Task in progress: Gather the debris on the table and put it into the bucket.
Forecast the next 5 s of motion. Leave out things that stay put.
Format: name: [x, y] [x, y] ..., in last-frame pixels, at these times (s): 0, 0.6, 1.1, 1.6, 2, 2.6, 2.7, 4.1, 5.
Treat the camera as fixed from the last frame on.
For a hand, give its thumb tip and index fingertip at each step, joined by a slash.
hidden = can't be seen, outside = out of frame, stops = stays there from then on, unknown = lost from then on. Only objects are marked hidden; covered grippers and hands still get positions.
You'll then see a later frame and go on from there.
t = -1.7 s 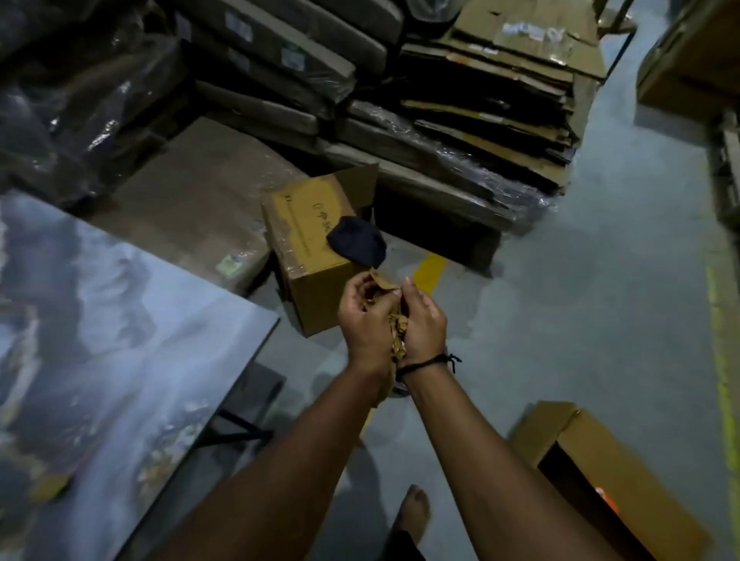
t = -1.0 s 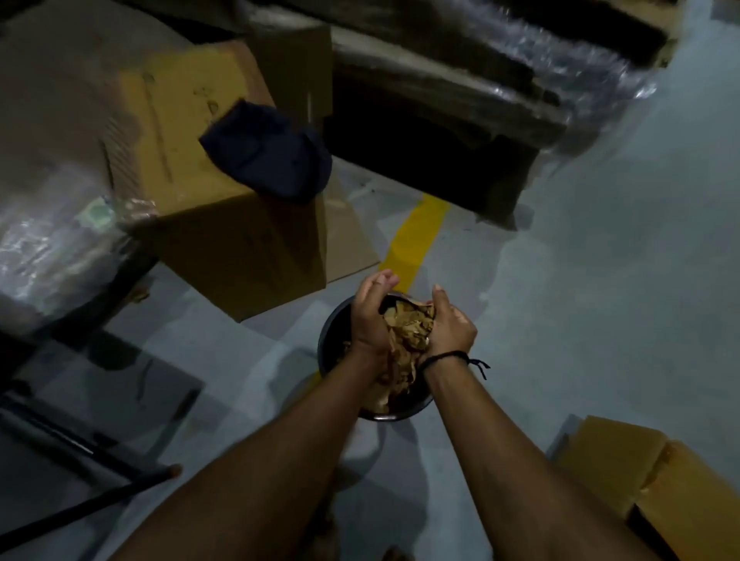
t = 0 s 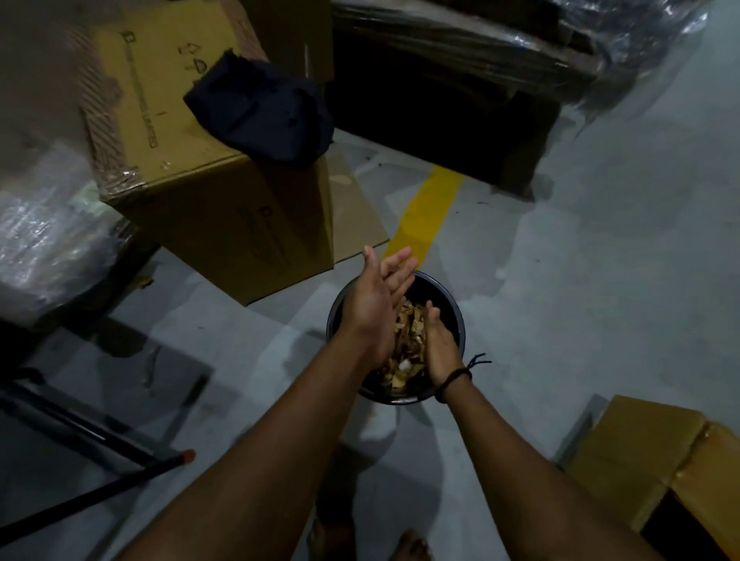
left hand: [367, 251]/[410, 253] [427, 275]/[424, 279] unknown
right hand: [431, 304]/[427, 301] [531, 185]/[477, 206] unknown

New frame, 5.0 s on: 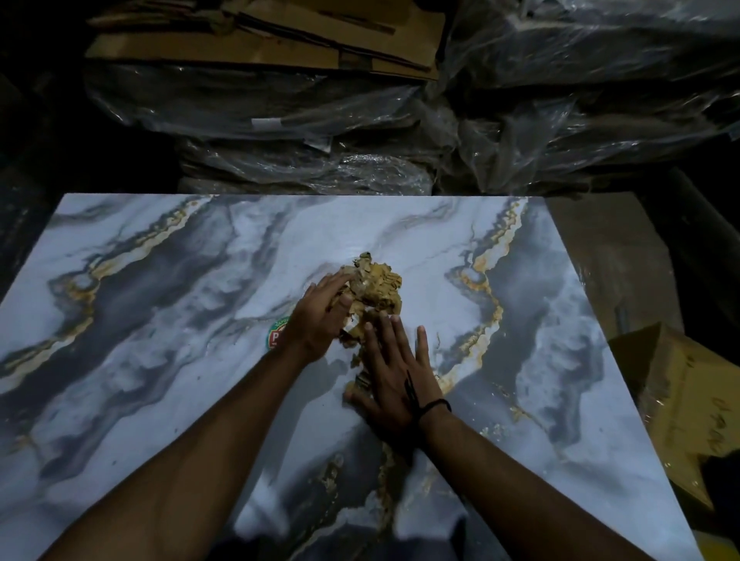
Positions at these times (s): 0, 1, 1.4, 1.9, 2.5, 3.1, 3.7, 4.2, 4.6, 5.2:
bunch of brown cardboard scraps: [370, 295] [361, 335] [361, 341] [378, 364] [374, 362] [359, 357] [412, 367] outside outside outside
left hand: [350, 290]/[351, 271] [380, 371]/[353, 291] [367, 370]/[352, 286] [382, 332]/[373, 303] [381, 348]/[355, 312] [339, 333]/[357, 327] [410, 341]/[414, 328] outside/[734, 540] outside outside
right hand: [343, 385]/[369, 321] [365, 328]/[369, 298] [390, 424]/[380, 319] [354, 388]/[373, 313] [370, 356]/[362, 315] [363, 346]/[361, 333] [419, 345]/[409, 329] outside/[731, 542] outside outside

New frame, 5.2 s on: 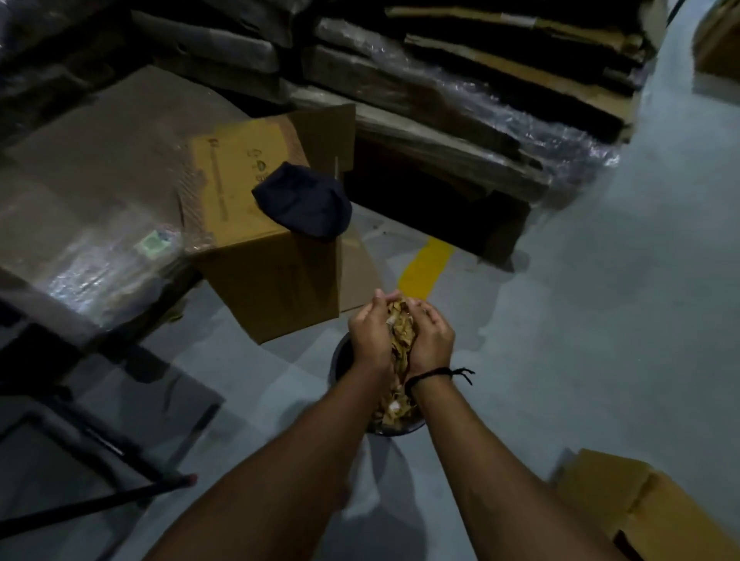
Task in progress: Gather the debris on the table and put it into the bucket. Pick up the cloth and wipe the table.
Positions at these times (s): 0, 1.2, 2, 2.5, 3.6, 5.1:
bunch of brown cardboard scraps: [400, 333] [367, 385] stops
left hand: [381, 295]/[401, 300] [399, 338]/[420, 340] outside unknown
right hand: [407, 304]/[402, 301] [431, 321]/[410, 340] outside unknown

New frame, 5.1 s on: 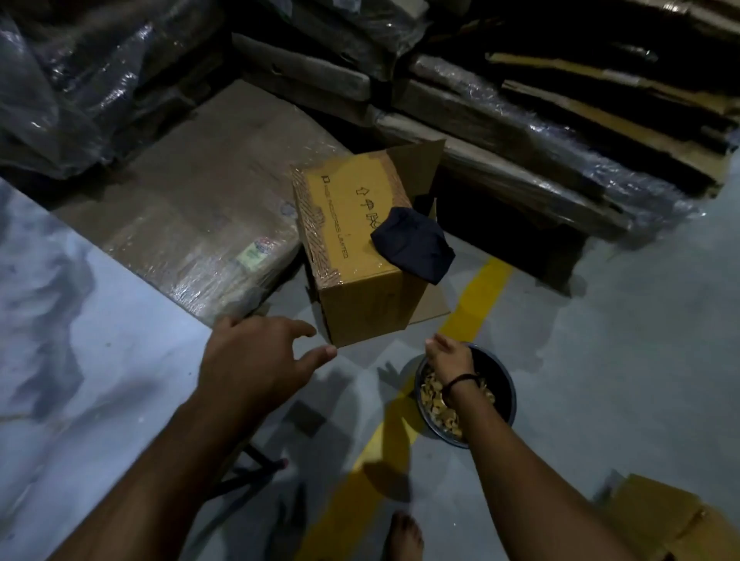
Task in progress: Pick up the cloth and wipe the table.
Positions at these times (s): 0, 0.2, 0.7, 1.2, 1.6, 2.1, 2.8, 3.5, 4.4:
dark navy cloth: [413, 244] [413, 244] [415, 241] [419, 246] [426, 245] [392, 233] [98, 268] [186, 311] [135, 437]
left hand: [340, 342]/[315, 325] [348, 327]/[327, 312] [312, 296]/[296, 301] [301, 297]/[286, 297] [303, 298]/[287, 292] [303, 300]/[279, 305] outside/[70, 211] outside outside
right hand: [426, 344]/[436, 338] [401, 311]/[414, 303] [373, 258]/[391, 231] [362, 252]/[400, 228] [390, 245]/[391, 236] [404, 194]/[406, 186] outside/[38, 301] [137, 295]/[159, 308] outside/[67, 500]

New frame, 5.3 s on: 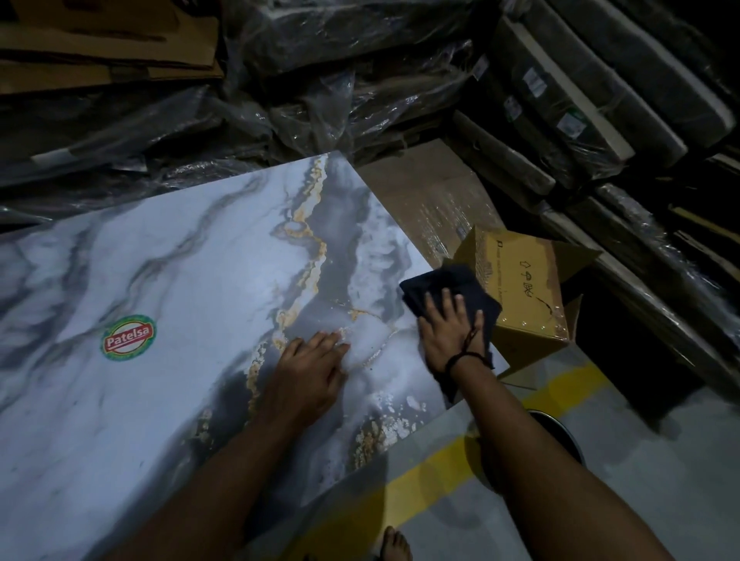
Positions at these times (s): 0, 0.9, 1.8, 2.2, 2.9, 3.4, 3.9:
dark navy cloth: [451, 307] [382, 281] [376, 253] [342, 249] [312, 238] [331, 222] [370, 205]
left hand: [340, 368]/[343, 347] [303, 301]/[298, 278] [302, 304]/[298, 286] [284, 260]/[282, 253] [273, 258]/[262, 241] stops
right hand: [421, 318]/[428, 293] [354, 301]/[359, 274] [356, 271]/[355, 248] [318, 270]/[321, 245] [290, 262]/[287, 237] [308, 242]/[310, 219] [345, 213]/[352, 195]

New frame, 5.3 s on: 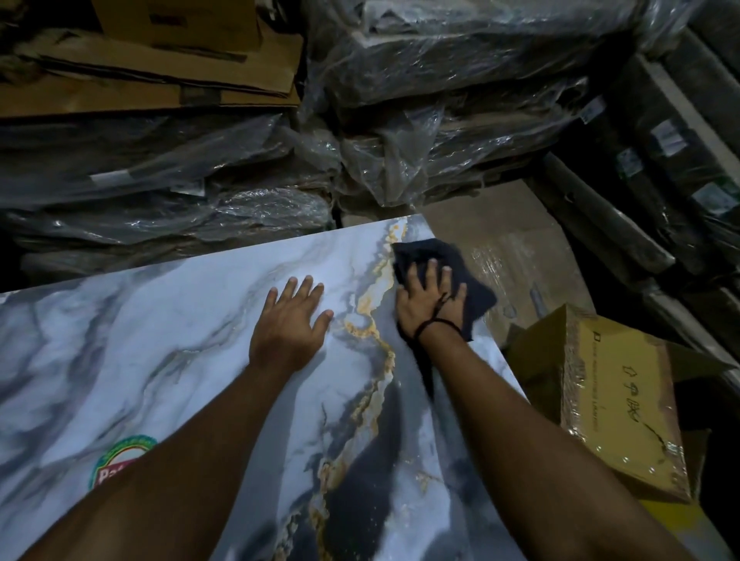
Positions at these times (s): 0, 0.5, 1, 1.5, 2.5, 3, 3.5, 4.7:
dark navy cloth: [444, 281] [422, 258] [425, 242] [395, 241] [362, 324] [303, 354] [316, 375] [325, 506]
left hand: [327, 310]/[319, 281] [316, 305]/[305, 279] [315, 306]/[305, 282] [315, 306]/[306, 280] [283, 307]/[282, 283] [223, 406]/[216, 374] [222, 406]/[215, 371] [219, 413]/[218, 387]
right hand: [402, 288]/[412, 263] [386, 271]/[393, 247] [391, 242]/[401, 224] [360, 249]/[366, 230] [339, 360]/[334, 328] [269, 396]/[267, 356] [279, 422]/[279, 378] [267, 555]/[286, 484]

